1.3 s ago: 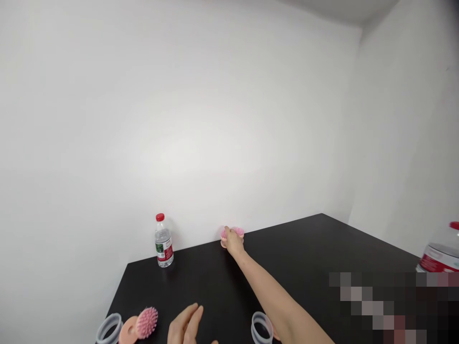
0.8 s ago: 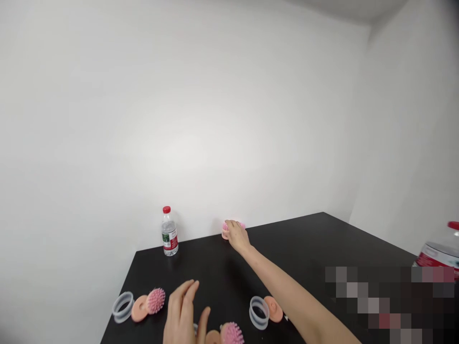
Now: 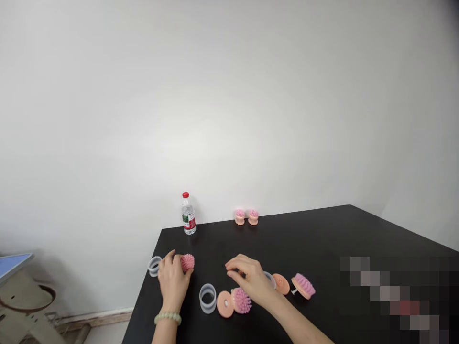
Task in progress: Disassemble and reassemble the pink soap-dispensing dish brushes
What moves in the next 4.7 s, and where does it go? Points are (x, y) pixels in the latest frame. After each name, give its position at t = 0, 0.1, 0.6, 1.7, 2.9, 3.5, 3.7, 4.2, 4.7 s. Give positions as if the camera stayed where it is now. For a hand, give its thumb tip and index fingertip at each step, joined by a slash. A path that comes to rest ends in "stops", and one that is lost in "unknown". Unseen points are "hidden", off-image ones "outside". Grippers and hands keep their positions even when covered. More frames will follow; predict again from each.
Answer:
pink bristle brush head: (187, 262) (200, 261) (225, 265) (236, 266) (232, 277) (232, 269) (233, 270) (235, 272) (154, 254)
clear plastic brush body: (154, 267) (154, 267) hidden (201, 262) (218, 278) (220, 274) (221, 276) (224, 280) (163, 263)
left hand: (186, 267)/(184, 259) (203, 266)/(200, 258) (171, 267)/(170, 252) (204, 266)/(198, 253) (225, 272)/(227, 273) (231, 280)/(224, 265) (233, 284)/(226, 268) (225, 282)/(228, 270) (158, 255)/(153, 256)
right hand: (231, 271)/(225, 273) (227, 276)/(215, 260) (229, 278)/(221, 251) (230, 276)/(232, 256) (226, 288)/(226, 268) (230, 287)/(229, 252) (231, 279)/(229, 258) (229, 275)/(232, 264) (199, 272)/(196, 256)

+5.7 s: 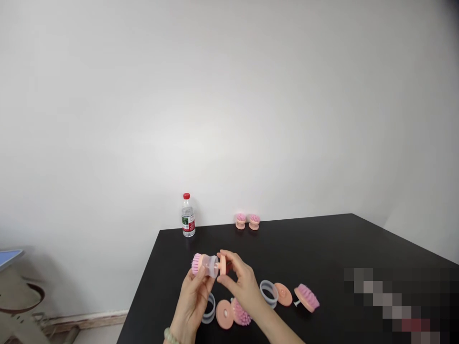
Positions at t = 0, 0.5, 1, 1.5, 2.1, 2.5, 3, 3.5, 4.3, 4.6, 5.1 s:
pink bristle brush head: (199, 265) (209, 270) (209, 269) (210, 270) (213, 271) (207, 268) (209, 267) (210, 268) (222, 271) (231, 244) (230, 222)
clear plastic brush body: (212, 267) (220, 273) (219, 275) (220, 275) (224, 276) (217, 271) (220, 272) (221, 273) (228, 258) (230, 254) (230, 228)
peach round brush cap: (222, 265) (230, 275) (229, 277) (229, 278) (232, 278) (226, 272) (227, 275) (228, 277) (229, 262) (230, 258) (230, 230)
left hand: (207, 265)/(204, 258) (220, 272)/(215, 260) (217, 272)/(216, 269) (219, 271)/(217, 268) (223, 275)/(220, 267) (218, 270)/(213, 264) (219, 270)/(214, 263) (221, 272)/(214, 263) (230, 284)/(220, 267) (226, 275)/(212, 259) (220, 271)/(209, 258)
right hand: (217, 274)/(219, 254) (224, 287)/(227, 259) (224, 284)/(227, 261) (232, 279)/(223, 268) (226, 287)/(230, 267) (228, 284)/(229, 259) (229, 280)/(230, 258) (230, 278)/(229, 258) (225, 290)/(221, 271) (231, 257)/(230, 246) (227, 224)/(230, 220)

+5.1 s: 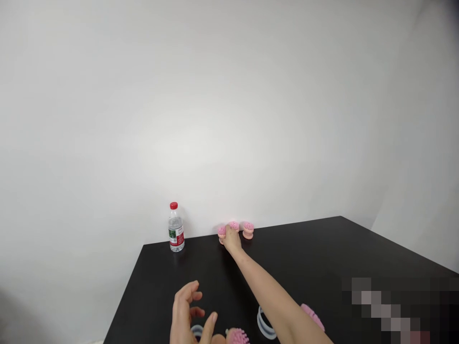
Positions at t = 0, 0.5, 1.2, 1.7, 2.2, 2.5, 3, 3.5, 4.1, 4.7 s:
pink bristle brush head: (313, 316) (313, 318) (315, 321) (317, 323) (314, 325) (322, 334) outside outside outside outside
clear plastic brush body: (266, 325) (266, 325) (266, 325) (268, 336) outside (247, 343) outside outside outside outside
left hand: (212, 303)/(199, 284) (208, 304)/(201, 286) (233, 326)/(232, 312) (277, 341)/(287, 315) outside/(265, 312) outside/(247, 321) outside/(248, 327) outside outside outside
right hand: (220, 234)/(222, 230) (220, 232)/(223, 227) (320, 330)/(298, 296) (318, 342)/(304, 304) (316, 338)/(300, 304) outside/(303, 306) outside/(243, 336) outside outside outside/(266, 316)

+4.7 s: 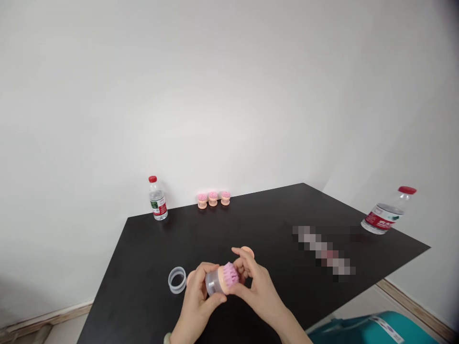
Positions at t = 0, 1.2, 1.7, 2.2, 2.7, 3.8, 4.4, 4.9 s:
pink bristle brush head: (228, 278) (231, 283) (206, 268) (202, 273) (203, 276) (204, 281) (210, 289) (206, 287)
clear plastic brush body: (214, 282) (217, 287) (215, 282) (216, 276) (215, 276) (215, 287) (222, 291) (219, 287)
peach round brush cap: (247, 252) (247, 252) (243, 256) (239, 266) (226, 274) (226, 289) (233, 291) (229, 286)
left hand: (225, 292)/(221, 271) (227, 296)/(225, 277) (209, 276)/(203, 257) (208, 281)/(206, 263) (212, 290)/(209, 264) (209, 291)/(213, 269) (219, 316)/(216, 278) (221, 308)/(213, 274)
right hand: (230, 288)/(228, 252) (229, 292)/(228, 257) (247, 263)/(235, 250) (239, 273)/(244, 261) (227, 286)/(229, 268) (223, 297)/(221, 283) (225, 309)/(236, 297) (232, 312)/(224, 271)

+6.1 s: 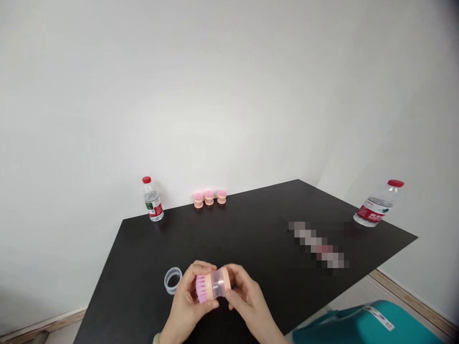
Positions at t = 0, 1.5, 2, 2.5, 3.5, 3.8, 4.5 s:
pink bristle brush head: (204, 288) (236, 200) (234, 196) (233, 192) stops
clear plastic brush body: (218, 283) (236, 205) (234, 201) (233, 196) stops
peach round brush cap: (228, 279) (235, 208) (234, 203) (233, 199) stops
clear plastic brush body: (173, 280) (173, 280) (173, 280) (173, 280) (175, 280) (169, 266) (190, 264)
peach round brush cap: hidden hidden hidden (190, 284) (190, 284) (190, 276) (200, 259)
right hand: (224, 290)/(222, 280) (233, 203)/(236, 201) unknown

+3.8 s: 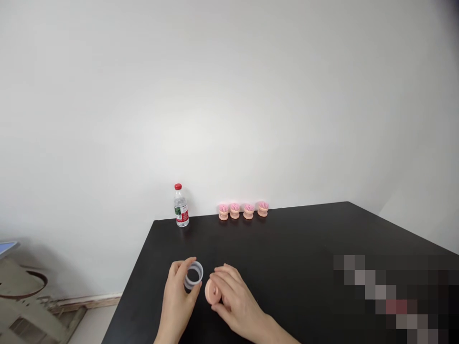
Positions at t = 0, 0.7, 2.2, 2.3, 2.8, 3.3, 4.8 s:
clear plastic brush body: (193, 275) (215, 280) (213, 284) (214, 285) (215, 287) (221, 291) (219, 287)
peach round brush cap: (212, 291) (225, 276) (223, 286) (224, 287) (225, 288) (231, 289) (227, 282)
left hand: (194, 279)/(197, 261) (223, 288)/(225, 274) (223, 291)/(218, 274) (223, 292)/(218, 275) (225, 290)/(222, 278) (235, 304)/(226, 282) (231, 295)/(223, 277)
right hand: (215, 303)/(207, 281) (228, 288)/(224, 265) (225, 293)/(221, 273) (228, 292)/(221, 275) (230, 295)/(223, 281) (238, 310)/(228, 279) (227, 291)/(224, 267)

